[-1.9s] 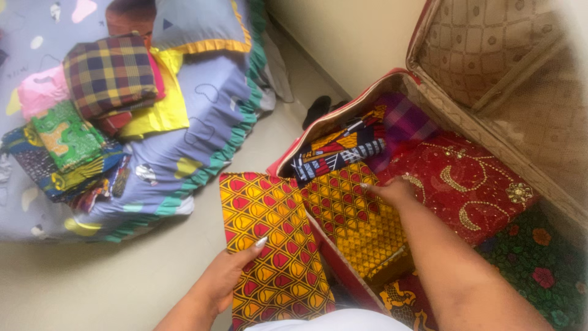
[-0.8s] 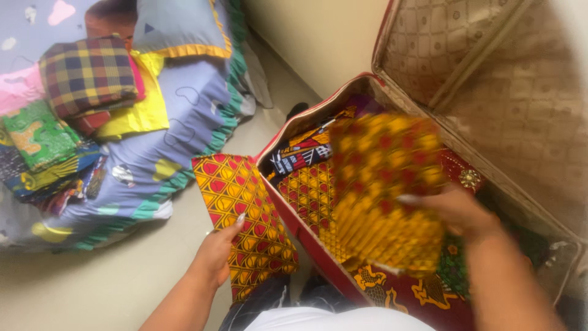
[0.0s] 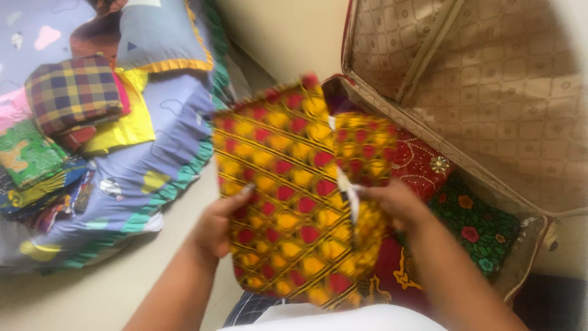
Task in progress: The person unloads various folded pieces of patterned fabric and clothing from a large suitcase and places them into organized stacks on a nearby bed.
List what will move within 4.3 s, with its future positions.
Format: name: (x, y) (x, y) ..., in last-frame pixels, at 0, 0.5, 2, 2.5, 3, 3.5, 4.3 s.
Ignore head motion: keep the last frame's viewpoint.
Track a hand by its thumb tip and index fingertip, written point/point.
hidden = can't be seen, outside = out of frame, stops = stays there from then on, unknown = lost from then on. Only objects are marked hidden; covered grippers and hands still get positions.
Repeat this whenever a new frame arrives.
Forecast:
yellow and red lattice print fabric: (280, 193) (279, 222) hidden hidden hidden hidden hidden
yellow and red scale print fabric with label: (366, 179) (321, 169) (245, 227) (243, 225) (243, 223) (223, 219) hidden
yellow and red scale print fabric: (288, 182) (288, 182) (288, 182) (310, 186) (298, 180) (250, 196) (125, 194)
left hand: (247, 188)/(267, 181) (248, 205)/(251, 199) (223, 221)/(232, 216) (221, 221)/(231, 215) (223, 220)/(233, 214) (210, 212)/(231, 207) (194, 214)/(204, 205)
right hand: (360, 192)/(355, 179) (316, 189)/(297, 194) (338, 205)/(361, 191) (325, 206)/(343, 188) (320, 204)/(324, 184) (274, 237)/(263, 201) (267, 195)/(268, 195)

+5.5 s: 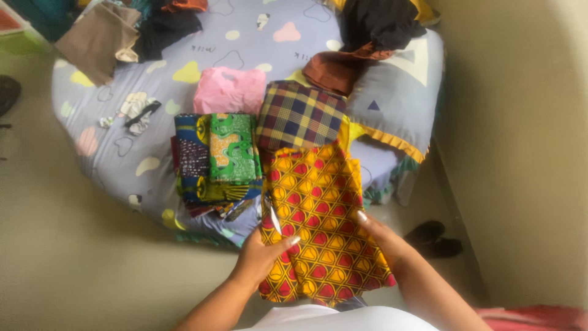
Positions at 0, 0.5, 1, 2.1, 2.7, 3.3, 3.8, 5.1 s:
yellow and red lattice print fabric: (317, 225) (333, 106) (335, 110) (346, 120) stops
left hand: (294, 240)/(290, 225) (321, 163)/(311, 153) (304, 177)/(283, 154) outside/(294, 310) outside (419, 316)/(440, 297) (430, 299)/(433, 296) outside
right hand: (357, 217)/(342, 216) (355, 150)/(355, 143) (346, 158)/(363, 154) outside outside outside outside outside

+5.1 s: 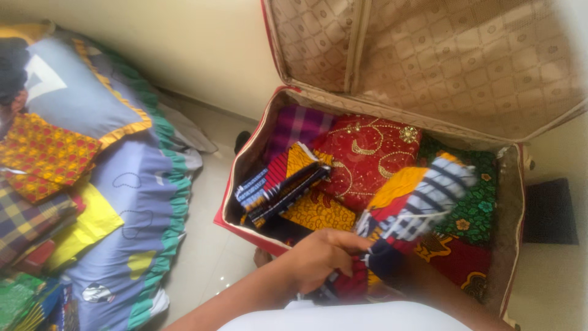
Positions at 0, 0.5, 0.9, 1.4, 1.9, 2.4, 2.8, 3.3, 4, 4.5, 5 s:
red, navy and yellow striped fabric: (409, 216) (381, 222) (320, 232) (233, 258) (166, 304) (105, 318) (113, 314) (7, 286) stops
blue, red and yellow patchwork fabric: (280, 184) (280, 184) (280, 184) (280, 184) (280, 184) (280, 184) (280, 184) (280, 184) (280, 184) (280, 184) (292, 157)
left hand: (348, 273)/(375, 254) (309, 237)/(327, 212) (297, 241)/(300, 227) (213, 283)/(234, 266) (153, 319)/(168, 304) (97, 330)/(115, 313) (99, 321)/(108, 311) outside (168, 305)/(180, 301) (236, 261)/(242, 258) (267, 244)/(269, 242)
right hand: (364, 196)/(342, 198) (351, 182)/(330, 184) (318, 178)/(299, 183) (251, 224)/(243, 231) (221, 247)/(227, 241) (118, 319)/(126, 304) (114, 308)/(119, 302) (79, 252)/(95, 223) (235, 274)/(258, 253) (297, 223)/(304, 214) (296, 169)/(298, 188)

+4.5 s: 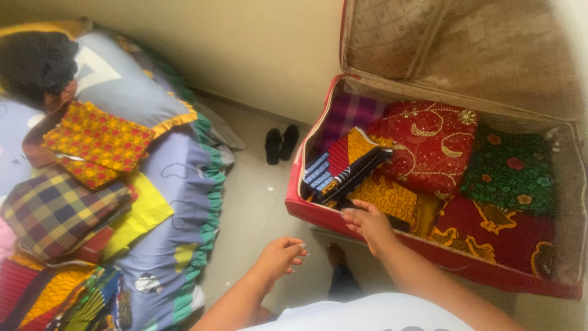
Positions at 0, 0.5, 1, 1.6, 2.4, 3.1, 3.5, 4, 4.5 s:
blue, red and yellow patchwork fabric: (347, 165) (344, 150) (341, 148) (351, 179) (267, 239) (189, 292) (164, 289) (117, 264) (79, 213)
left hand: (301, 247)/(303, 245) (331, 229)/(328, 229) (318, 221)/(317, 222) (312, 174)/(325, 171) (220, 233)/(253, 215) (148, 286)/(181, 263) (138, 287)/(134, 280) (129, 272)/(113, 269) (113, 266)/(101, 251)
right hand: (352, 209)/(353, 202) (334, 162)/(334, 182) (339, 163)/(336, 164) (365, 190)/(356, 192) (274, 227)/(271, 235) (253, 209)/(248, 213) (200, 269)/(203, 239) (175, 198)/(165, 236) (154, 195)/(148, 193)

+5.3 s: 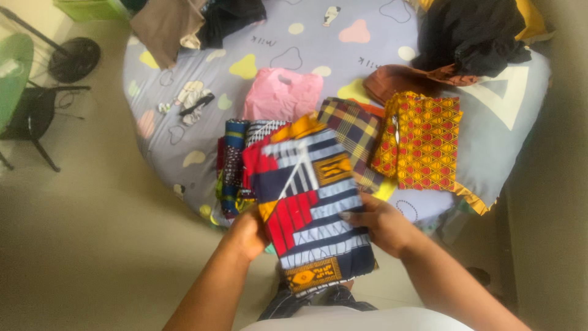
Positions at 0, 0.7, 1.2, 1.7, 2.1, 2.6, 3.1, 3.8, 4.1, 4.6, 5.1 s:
blue, red and yellow patchwork fabric: (311, 210) (293, 239) (266, 172) (243, 164) stops
left hand: (269, 199)/(284, 193) (282, 219)/(286, 216) (263, 175)/(241, 156) (297, 285)/(303, 264) outside outside outside outside outside outside outside
right hand: (346, 216)/(338, 198) (311, 255)/(314, 245) (302, 199)/(313, 189) (302, 313)/(308, 302) outside outside outside outside outside outside outside

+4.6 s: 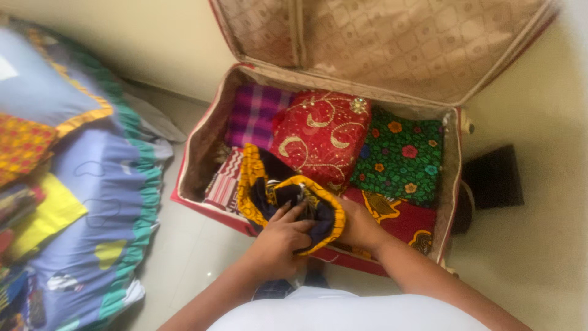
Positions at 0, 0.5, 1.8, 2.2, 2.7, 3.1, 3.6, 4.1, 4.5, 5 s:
yellow fabric with navy border: (289, 200) (314, 205) (258, 288) (167, 320) outside (12, 316) outside outside stops
left hand: (304, 259)/(304, 248) (243, 202)/(235, 194) (267, 202)/(303, 197) (165, 291)/(200, 273) outside/(170, 323) (106, 309)/(107, 308) (38, 235)/(17, 256) (88, 259)/(67, 261) (121, 281)/(99, 268) (219, 259)/(212, 241)
right hand: (314, 233)/(312, 203) (333, 210)/(330, 198) (301, 254)/(295, 226) (231, 295)/(234, 271) (163, 325)/(173, 307) (103, 287)/(103, 266) (69, 192)/(66, 161) (99, 223)/(87, 194) (151, 251)/(148, 213) (283, 247)/(294, 216)

